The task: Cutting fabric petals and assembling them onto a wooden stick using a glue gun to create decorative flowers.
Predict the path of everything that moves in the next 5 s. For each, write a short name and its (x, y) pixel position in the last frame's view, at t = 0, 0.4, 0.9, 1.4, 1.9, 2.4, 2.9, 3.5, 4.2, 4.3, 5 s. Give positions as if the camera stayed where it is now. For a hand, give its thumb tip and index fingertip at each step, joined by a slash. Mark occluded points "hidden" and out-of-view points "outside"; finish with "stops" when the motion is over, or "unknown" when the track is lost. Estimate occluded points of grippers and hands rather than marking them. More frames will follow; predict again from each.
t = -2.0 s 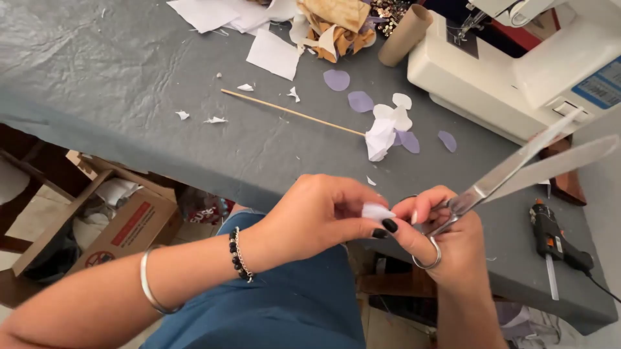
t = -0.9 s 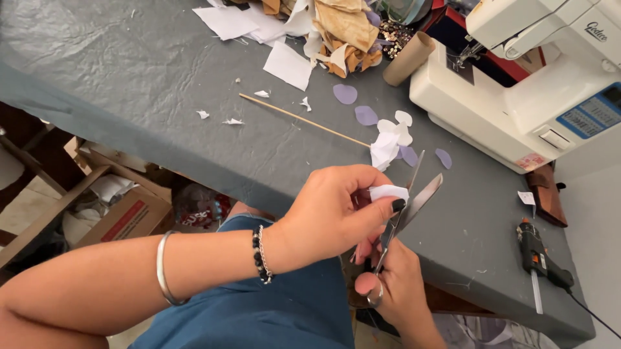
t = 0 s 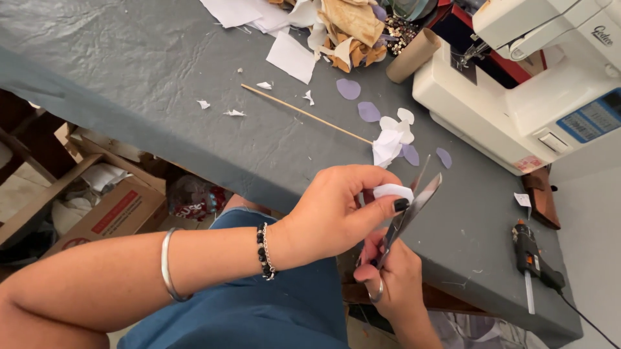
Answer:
metal scissors: (397, 226) (405, 233) (420, 251) (404, 241) (401, 242) (404, 240) (466, 213) (490, 203) stops
white four-lobed fabric petal piece: (394, 192) (397, 199) (396, 204) (394, 213) (395, 208) (394, 209) (380, 186) (402, 160) (449, 123) stops
left hand: (395, 199)/(400, 209) (396, 205)/(398, 213) (396, 218)/(400, 215) (389, 225)/(381, 227) (388, 225)/(372, 227) (390, 225)/(385, 225) (376, 194)/(374, 196) (394, 171)/(400, 157) (445, 118)/(461, 110) (443, 120)/(459, 112) (447, 129)/(464, 105)
right hand: (365, 274)/(369, 262) (375, 285)/(384, 272) (390, 304)/(404, 288) (391, 309)/(386, 275) (390, 302)/(385, 273) (393, 298)/(392, 278) (447, 257)/(469, 245) (430, 200)/(440, 168) (455, 129)/(445, 127) (448, 135)/(441, 133) (458, 131)/(449, 133)

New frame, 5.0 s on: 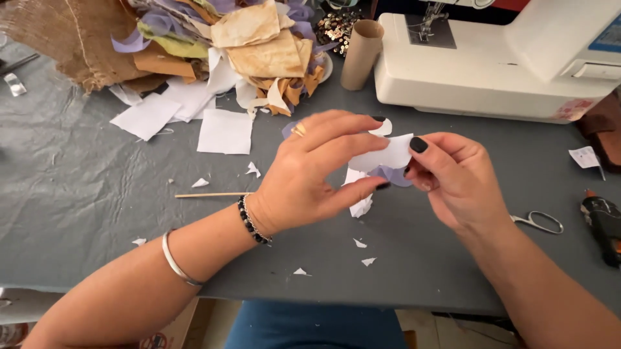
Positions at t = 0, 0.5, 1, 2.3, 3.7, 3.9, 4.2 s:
white four-lobed fabric petal piece: (385, 154) (380, 157) (377, 142) (382, 151) (378, 153) (392, 148) (378, 166)
left hand: (381, 176)/(382, 145) (372, 176)/(381, 148) (365, 163)/(382, 132) (363, 173)/(380, 141) (347, 171)/(376, 155) (344, 168)/(376, 140) (367, 165)/(376, 152)
right hand: (417, 146)/(409, 151) (414, 146)/(398, 154) (379, 174)/(391, 141) (380, 171)/(412, 150) (396, 157)/(422, 98) (406, 150)/(444, 102) (393, 168)/(433, 110)

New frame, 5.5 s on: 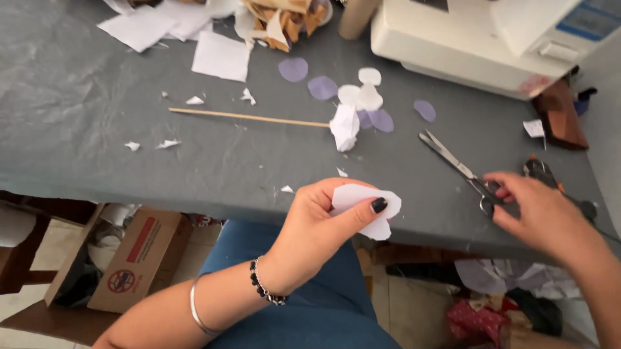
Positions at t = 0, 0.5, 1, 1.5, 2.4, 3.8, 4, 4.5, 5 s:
metal scissors: (463, 170) (518, 238) (387, 276) (388, 277) (394, 282) (464, 277) (409, 275) (393, 278) (394, 276)
white four-lobed fabric petal piece: (367, 208) (367, 246) (368, 248) (368, 250) (363, 250) (373, 252) (370, 240) stops
left hand: (379, 205)/(384, 205) (380, 250)/(381, 252) (375, 254)/(383, 254) (377, 254)/(388, 249) (376, 256)/(366, 263) (385, 263)/(389, 259) (384, 255)/(368, 264) stops
right hand: (498, 214)/(485, 182) (469, 278)/(473, 274) (379, 330)/(360, 296) (375, 325)/(362, 300) (371, 330)/(374, 313) (397, 279)/(416, 285) (392, 326)/(375, 287) (375, 329)/(365, 296) (373, 327)/(365, 273)

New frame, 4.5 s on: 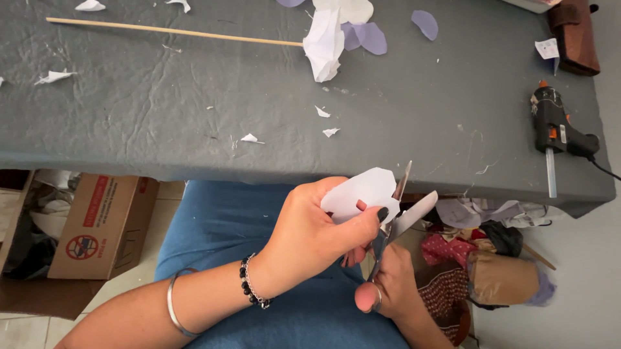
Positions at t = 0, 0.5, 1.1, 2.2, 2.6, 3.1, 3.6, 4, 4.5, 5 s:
metal scissors: (385, 236) (387, 234) (421, 239) (499, 236) (387, 236) (381, 232) (384, 233) (399, 236) (389, 251) (391, 248)
white four-lobed fabric petal piece: (362, 199) (362, 198) (363, 203) (377, 227) (361, 208) (357, 206) (355, 209) (359, 211) (361, 213) (365, 214)
left hand: (376, 216)/(357, 226) (375, 217)/(359, 225) (371, 219)/(358, 231) (388, 235)/(392, 230) (372, 212)/(379, 212) (372, 211)/(375, 215) (368, 215)/(366, 218) (361, 227)/(355, 230) (361, 241)/(353, 246) (368, 238)/(360, 232)
right hand: (368, 299)/(353, 255) (366, 295)/(352, 230) (403, 306)/(382, 257) (406, 238)/(435, 242) (370, 303)/(353, 259) (364, 295)/(354, 263) (365, 294)/(362, 269) (376, 298)/(385, 277) (386, 316)/(372, 278) (379, 309)/(375, 281)

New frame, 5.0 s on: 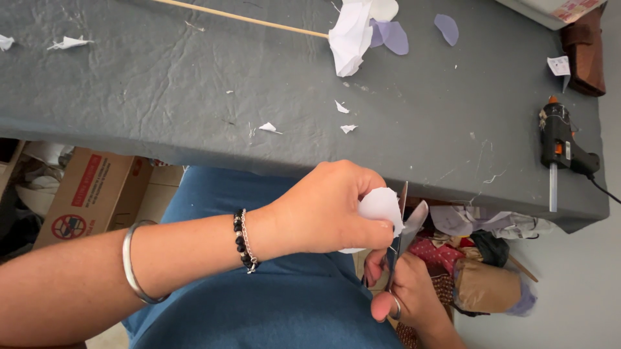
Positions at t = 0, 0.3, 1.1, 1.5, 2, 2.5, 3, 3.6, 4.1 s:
metal scissors: (396, 248) (401, 246) (487, 221) (421, 225) (403, 226) (397, 222) (404, 225) (410, 235) (500, 227)
white four-lobed fabric petal piece: (379, 211) (377, 213) (385, 205) (380, 184) (380, 186) (379, 180) (378, 187) (386, 192) (380, 222)
left hand: (381, 236)/(373, 229) (375, 237)/(365, 234) (389, 226)/(368, 223) (393, 204)/(373, 224) (391, 206)/(380, 219) (391, 197)/(377, 208) (382, 204)/(377, 211) (381, 215)/(370, 217) (382, 246)/(369, 238)
right hand: (383, 308)/(376, 280) (382, 310)/(386, 284) (402, 231)/(426, 231) (398, 292)/(373, 241) (374, 296)/(357, 256) (374, 281)/(362, 256) (374, 291)/(376, 267) (380, 304)/(388, 278) (405, 232)/(433, 232)

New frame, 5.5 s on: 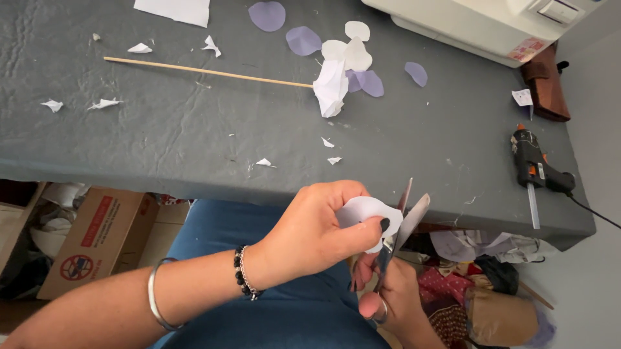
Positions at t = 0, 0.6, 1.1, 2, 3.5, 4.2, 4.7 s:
metal scissors: (390, 248) (394, 255) (399, 259) (443, 136) stops
white four-lobed fabric petal piece: (370, 217) (368, 221) (369, 226) (328, 176) (352, 155) stops
wooden stick with white fabric flower: (227, 75) (227, 75) (227, 75) (227, 75) (227, 75) (431, 143) (543, 205)
black hot glue gun: (532, 163) (532, 163) (532, 163) (532, 163) (532, 163) (538, 172) outside
left hand: (373, 227)/(361, 235) (367, 240)/(347, 238) (364, 249)/(350, 247) (317, 181)/(349, 174) (269, 74)/(297, 52) (440, 132)/(446, 140) (558, 207)/(548, 206)
right hand: (370, 304)/(364, 282) (374, 323)/(383, 296) (380, 328)/(392, 304) (419, 172)/(409, 157) (372, 176)/(386, 127) (557, 201)/(550, 158) (603, 224)/outside

